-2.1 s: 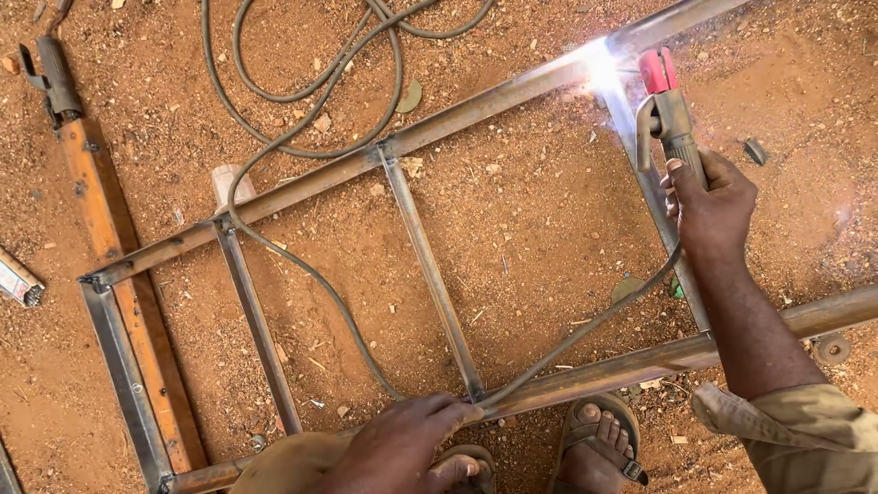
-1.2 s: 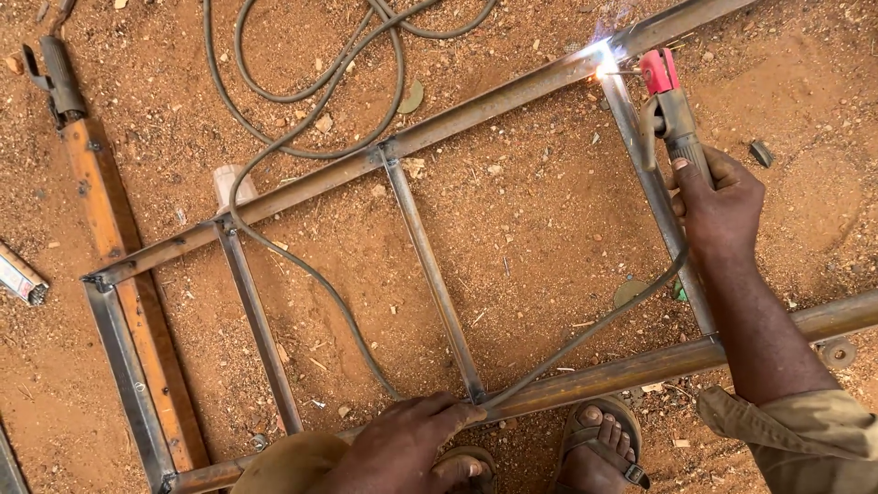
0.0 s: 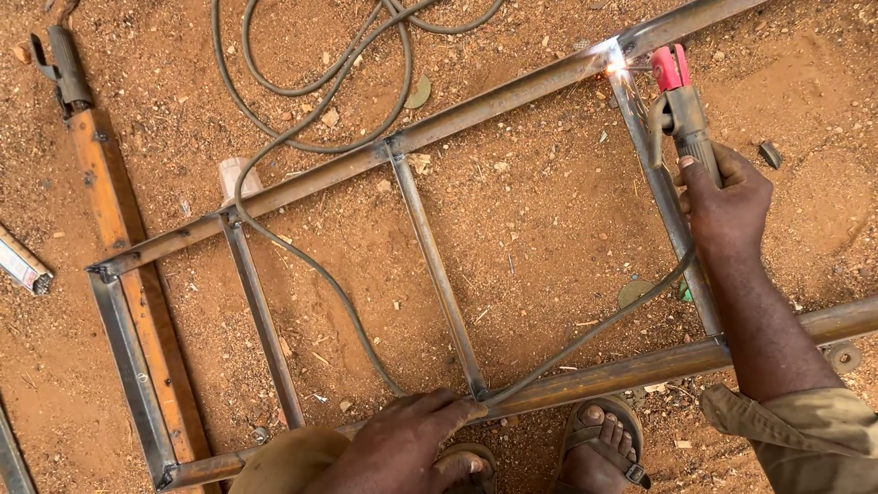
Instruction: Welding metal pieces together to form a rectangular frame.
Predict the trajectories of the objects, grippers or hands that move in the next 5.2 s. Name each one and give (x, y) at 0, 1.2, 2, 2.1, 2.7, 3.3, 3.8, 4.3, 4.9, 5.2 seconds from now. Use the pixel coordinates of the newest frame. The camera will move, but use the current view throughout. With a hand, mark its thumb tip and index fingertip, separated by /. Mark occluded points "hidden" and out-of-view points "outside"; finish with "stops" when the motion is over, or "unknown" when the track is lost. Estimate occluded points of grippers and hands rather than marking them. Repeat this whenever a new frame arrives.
red-tipped electrode holder with cable: (685, 113) (669, 125) (637, 140) (628, 148) (673, 167) (738, 463) outside outside outside outside
left hand: (471, 472)/(474, 407) (474, 471)/(478, 407) (462, 469)/(473, 402) (472, 466)/(477, 407) (476, 459)/(480, 401) outside/(592, 440) outside/(597, 459) (564, 478)/(587, 432) (596, 474)/(613, 427) (601, 473)/(609, 424)
right hand: (685, 164)/(692, 146) (671, 176)/(690, 150) (651, 197)/(682, 158) (642, 195)/(667, 154) (686, 217)/(716, 189) outside outside outside outside outside

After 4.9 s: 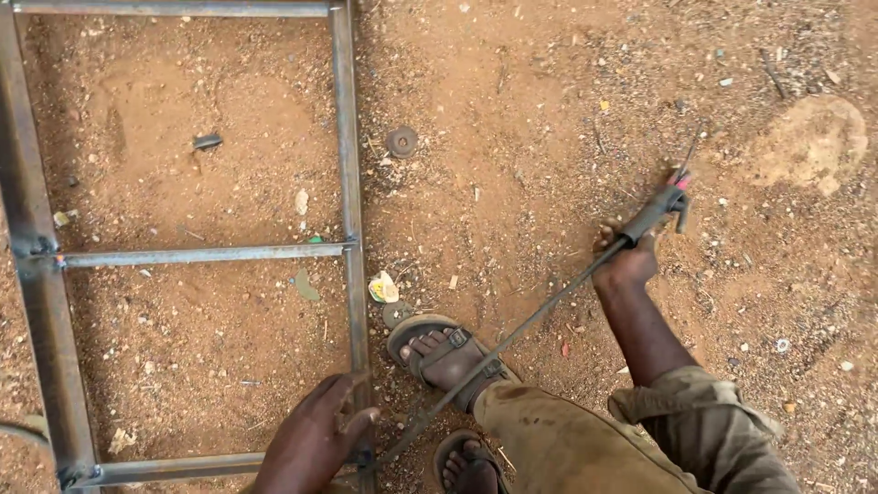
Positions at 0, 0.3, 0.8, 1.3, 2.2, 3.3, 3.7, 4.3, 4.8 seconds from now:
red-tipped electrode holder with cable: (656, 210) (676, 214) (681, 246) (681, 246) (681, 246) (676, 267) (686, 270) (649, 256) (558, 246)
short welding rod stub: (599, 140) (599, 140) (532, 212) (443, 308) (363, 290) (374, 278) stops
left hand: (373, 415)/(365, 370) (375, 410)/(367, 368) (353, 413)/(347, 369) (395, 386)/(383, 349) (348, 300)/(352, 295) (359, 284)/(359, 283) stops
right hand: (653, 237)/(620, 219) (616, 218)/(609, 238) (590, 148)/(596, 141) (420, 281)/(415, 300) (528, 288)/(524, 299) (647, 262)/(631, 275) (682, 268)/(672, 268) (612, 249)/(606, 246) (553, 292)/(557, 284)

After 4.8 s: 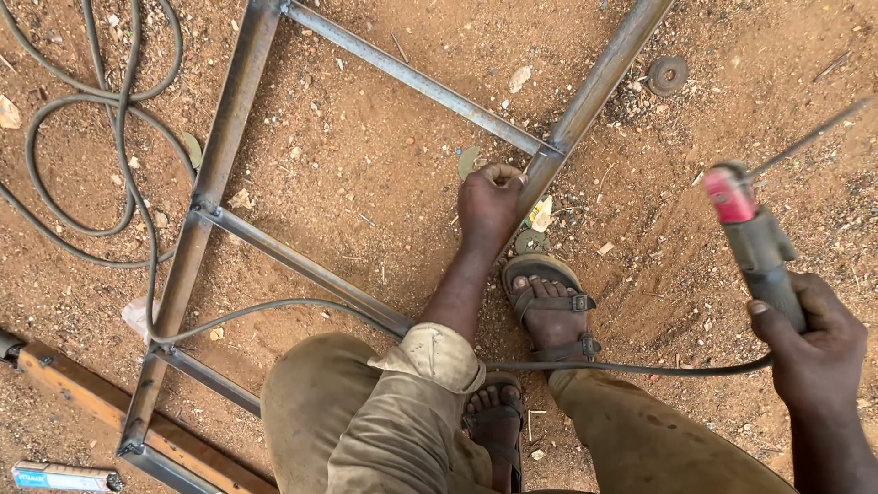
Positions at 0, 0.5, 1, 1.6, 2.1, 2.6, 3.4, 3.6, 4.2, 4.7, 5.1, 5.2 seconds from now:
red-tipped electrode holder with cable: (756, 247) (666, 261) (658, 259) (655, 239) (658, 234) (667, 232) (673, 225) (673, 230) (658, 243) (652, 247) (634, 244) (631, 241)
short welding rod stub: (523, 178) (521, 180) (524, 175) (531, 168) (531, 167) (536, 172) (520, 161) (516, 176) (529, 181) (529, 172) stops
left hand: (520, 179)/(521, 178) (520, 183)/(519, 185) (521, 176)/(519, 176) (528, 178)/(523, 178) (536, 175)/(525, 180) (543, 180)/(530, 183) (526, 173)/(515, 176) (516, 185)/(515, 182) (523, 191)/(522, 186) (519, 185)/(518, 180) stops
right hand: (753, 308)/(764, 302) (697, 309)/(712, 283) (711, 287)/(682, 276) (678, 289)/(665, 266) (682, 287)/(670, 260) (691, 284)/(682, 258) (697, 279)/(688, 253) (696, 284)/(688, 256) (677, 293)/(678, 261) (679, 294)/(675, 267) (661, 289)/(654, 257) (656, 286)/(649, 254)

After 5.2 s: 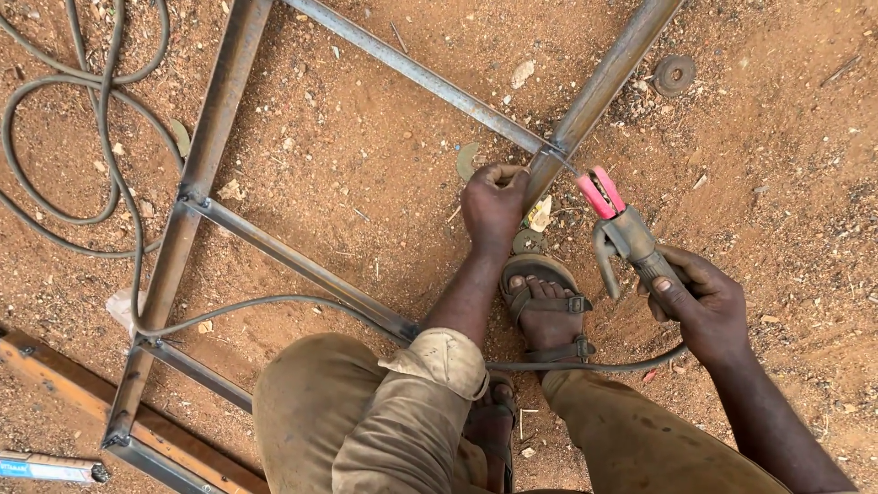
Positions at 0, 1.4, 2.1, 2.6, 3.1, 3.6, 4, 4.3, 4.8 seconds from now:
red-tipped electrode holder with cable: (630, 235) (616, 221) (624, 221) (617, 220) stops
right hand: (659, 280)/(652, 249) (644, 265)/(641, 237) (652, 264)/(648, 235) (647, 264)/(642, 235) stops

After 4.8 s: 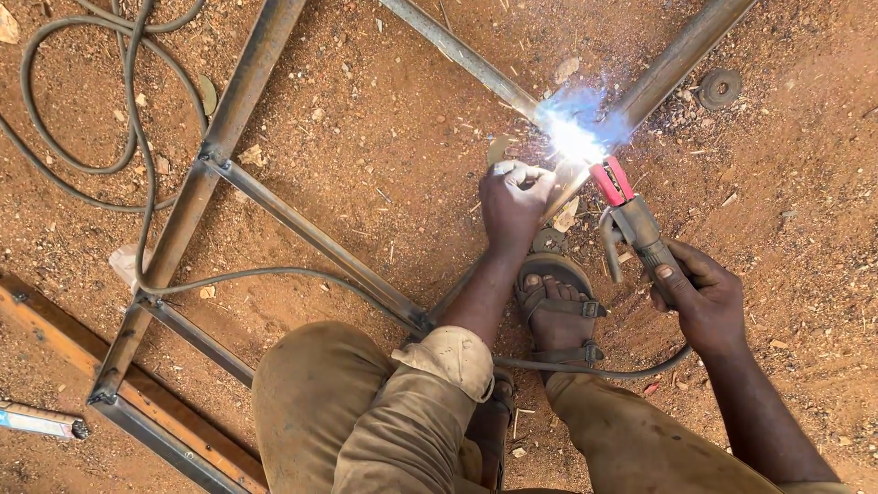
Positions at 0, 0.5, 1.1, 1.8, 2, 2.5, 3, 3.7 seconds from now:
red-tipped electrode holder with cable: (635, 222) (647, 224) (638, 219) (648, 223) (642, 217) (637, 217) (643, 216) (665, 226)
right hand: (661, 269)/(657, 243) (671, 271)/(667, 240) (664, 265)/(660, 241) (673, 271)/(667, 243) (668, 264)/(661, 241) (664, 263)/(658, 239) (668, 263)/(661, 239) (685, 273)/(678, 245)

